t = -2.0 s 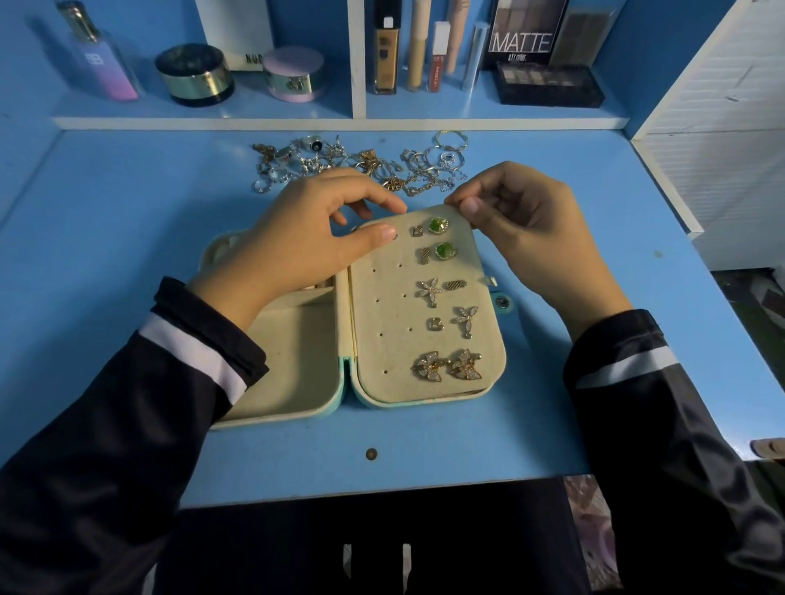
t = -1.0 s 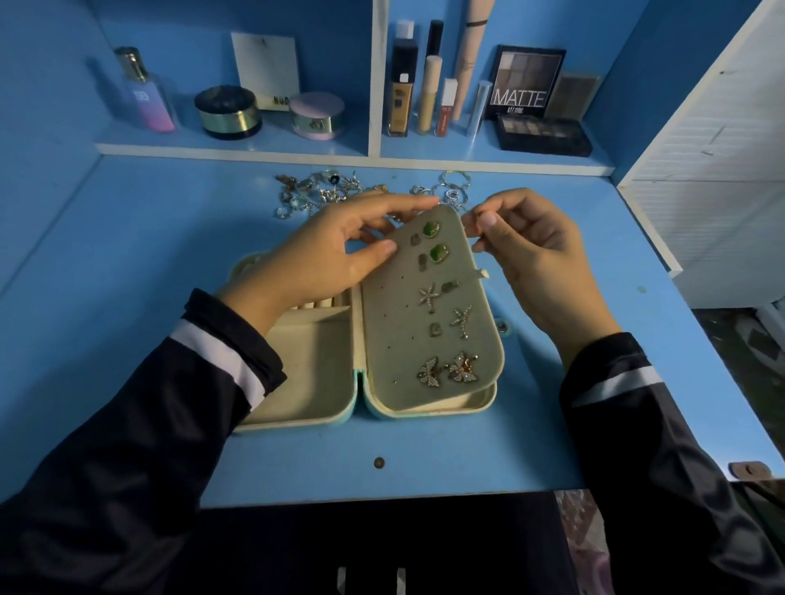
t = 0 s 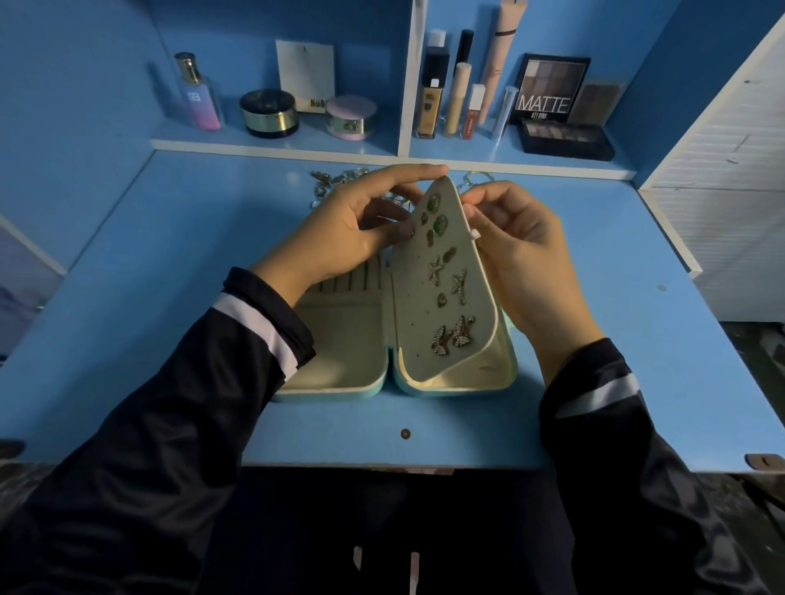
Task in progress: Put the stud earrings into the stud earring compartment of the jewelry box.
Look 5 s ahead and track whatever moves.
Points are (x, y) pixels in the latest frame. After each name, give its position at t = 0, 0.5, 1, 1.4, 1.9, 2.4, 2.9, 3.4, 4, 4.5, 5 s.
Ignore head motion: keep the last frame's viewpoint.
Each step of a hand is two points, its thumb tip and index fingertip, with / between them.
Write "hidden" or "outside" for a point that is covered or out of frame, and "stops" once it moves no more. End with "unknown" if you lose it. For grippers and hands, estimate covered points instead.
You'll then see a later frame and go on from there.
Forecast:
left hand: (415, 231)/(439, 168) (415, 230)/(412, 201) (407, 243)/(414, 227) (416, 238)/(429, 203) (448, 232)/(456, 174) (409, 232)/(443, 179) (422, 234)/(430, 174) (403, 233)/(401, 157) (390, 231)/(393, 162) (388, 229)/(387, 165) (387, 229)/(386, 161)
right hand: (459, 210)/(459, 208) (456, 222)/(454, 219) (466, 227)/(462, 223) (463, 228)/(460, 223) (463, 225)/(457, 220) (466, 223)/(458, 220) (465, 225)/(458, 222) (458, 217)/(455, 211) (424, 228)/(418, 227) (422, 228)/(415, 225) (424, 232)/(417, 231)

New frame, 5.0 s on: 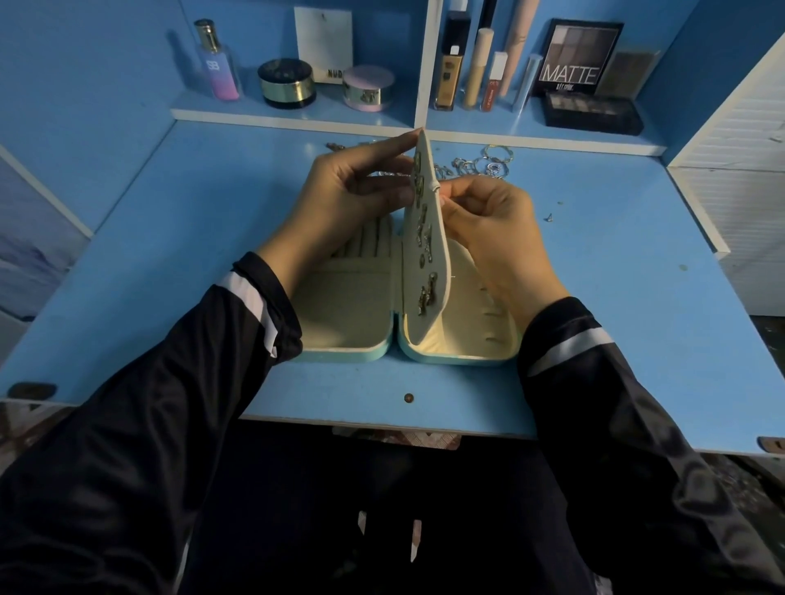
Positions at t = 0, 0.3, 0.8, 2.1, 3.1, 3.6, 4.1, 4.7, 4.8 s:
left hand: (399, 198)/(400, 127) (402, 200)/(400, 126) (401, 200)/(401, 128) (401, 201)/(399, 124) (430, 204)/(441, 146) (447, 216)/(471, 181) (442, 226)/(467, 200) (472, 216)/(492, 211) (498, 204)/(515, 202)
right hand: (435, 201)/(428, 200) (431, 201)/(426, 198) (427, 204)/(427, 196) (423, 202)/(421, 199) (494, 182)/(482, 158) (523, 224)/(511, 199) (512, 252)/(503, 226) (569, 220)/(562, 211) (579, 214)/(574, 206)

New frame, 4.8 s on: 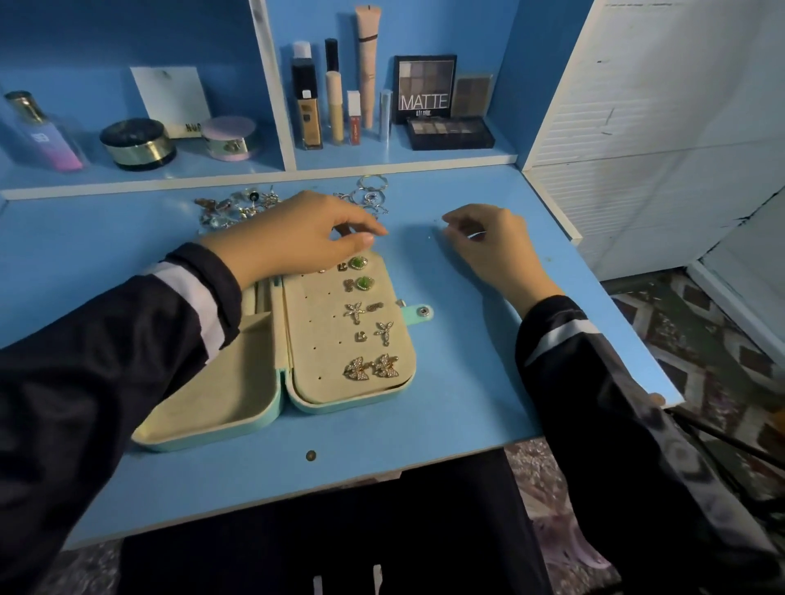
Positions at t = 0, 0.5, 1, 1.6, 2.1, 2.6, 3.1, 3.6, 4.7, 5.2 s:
small silver stud earring: (432, 237) (429, 237) (410, 233) (382, 228) (331, 254) (326, 303) (333, 332) (335, 334) (337, 339) (338, 341)
tiny earring back: (434, 219) (436, 217) (432, 220) (426, 224) (389, 274) (401, 291) hidden hidden hidden hidden
left hand: (370, 236)/(387, 230) (427, 238)/(431, 228) (428, 231)/(433, 235) (372, 224)/(371, 225) (326, 262)/(327, 251) (317, 310)/(323, 300) (329, 337)/(334, 325) (333, 337)/(337, 324) (330, 343)/(340, 331) (332, 344)/(344, 337)
right hand: (451, 230)/(446, 222) (445, 222)/(437, 217) (452, 213)/(445, 215) (443, 231)/(427, 229) (399, 274)/(394, 270) (403, 295)/(403, 295) stops

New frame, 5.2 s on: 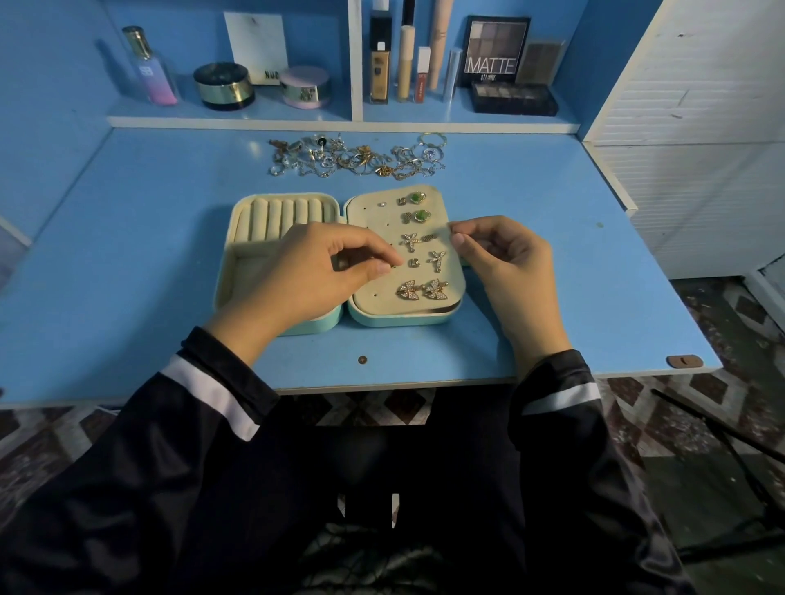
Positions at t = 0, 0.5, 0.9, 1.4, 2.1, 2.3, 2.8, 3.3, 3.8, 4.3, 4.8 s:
left hand: (391, 266)/(402, 260) (390, 265)/(406, 260) (385, 264)/(395, 259) (390, 264)/(391, 260) (412, 305)/(396, 253) (409, 303)/(394, 249) (390, 281)/(376, 237) (373, 279)/(365, 233) (372, 284)/(363, 235) stops
right hand: (457, 239)/(455, 235) (457, 238)/(456, 236) (458, 240)/(456, 236) (457, 237)/(456, 233) (457, 216)/(455, 213) (452, 206)/(450, 203) (445, 216)/(440, 215) (397, 248)/(394, 245) (382, 254)/(379, 249) stops

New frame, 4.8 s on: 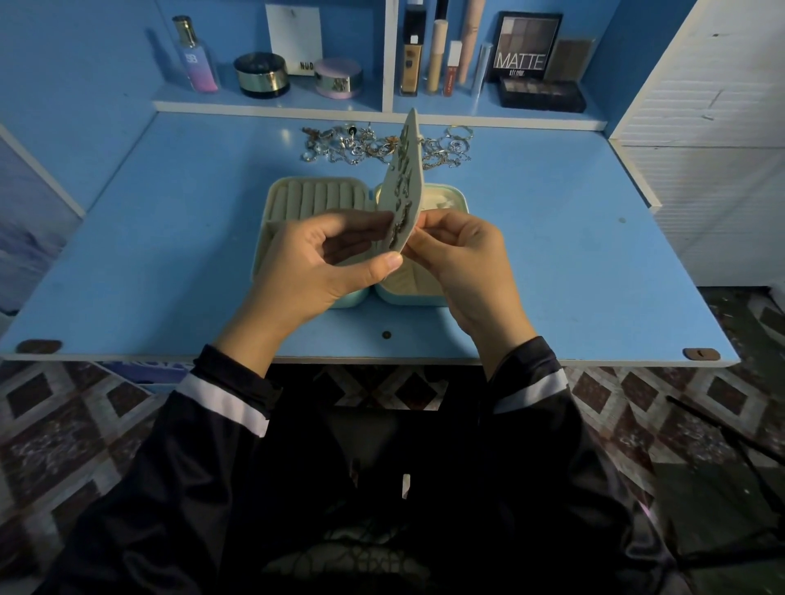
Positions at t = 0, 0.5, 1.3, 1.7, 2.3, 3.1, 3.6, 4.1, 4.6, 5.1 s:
left hand: (396, 263)/(392, 218) (398, 260)/(390, 216) (387, 260)/(386, 218) (386, 259)/(385, 218) (393, 262)/(385, 215) (396, 253)/(398, 217) (392, 216)/(407, 199) (405, 213)/(418, 188) (398, 209)/(408, 182) (399, 205)/(405, 176)
right hand: (408, 233)/(403, 229) (400, 231)/(400, 226) (399, 228)/(396, 224) (398, 229)/(395, 225) (428, 201)/(423, 185) (434, 196)/(423, 165) (450, 236)/(458, 184) (473, 268)/(479, 224) (469, 286)/(475, 244) (453, 298)/(471, 246)

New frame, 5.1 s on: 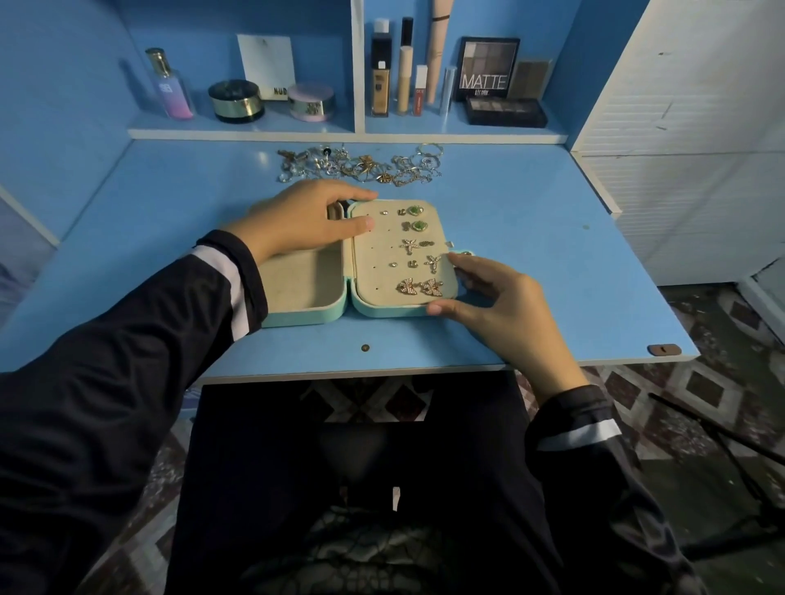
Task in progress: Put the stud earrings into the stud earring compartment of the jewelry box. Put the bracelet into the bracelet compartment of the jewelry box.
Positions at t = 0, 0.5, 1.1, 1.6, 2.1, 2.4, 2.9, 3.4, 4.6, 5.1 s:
teal jewelry box with hinged earring panel: (350, 260) (352, 257) (346, 255) (365, 275) (367, 265) (369, 256) stops
small silver stud earring: (394, 264) (397, 239) (394, 235) (403, 232) (392, 220) (388, 211) stops
left hand: (373, 222)/(378, 193) (350, 220)/(339, 192) (342, 229)/(337, 194) (334, 244)/(324, 211) (344, 228)/(310, 191) (341, 226)/(306, 185) (325, 176)/(326, 171) (339, 143)/(346, 137) (346, 171)/(352, 162) (351, 168)/(354, 166)
right hand: (427, 309)/(443, 258) (447, 257)/(451, 225) (387, 270)/(425, 244) (424, 269)/(444, 217) (429, 253)/(430, 203) (426, 241)/(421, 191) (433, 183)/(433, 180) (439, 154)/(442, 152) (451, 158)/(442, 150) (450, 162)/(442, 158)

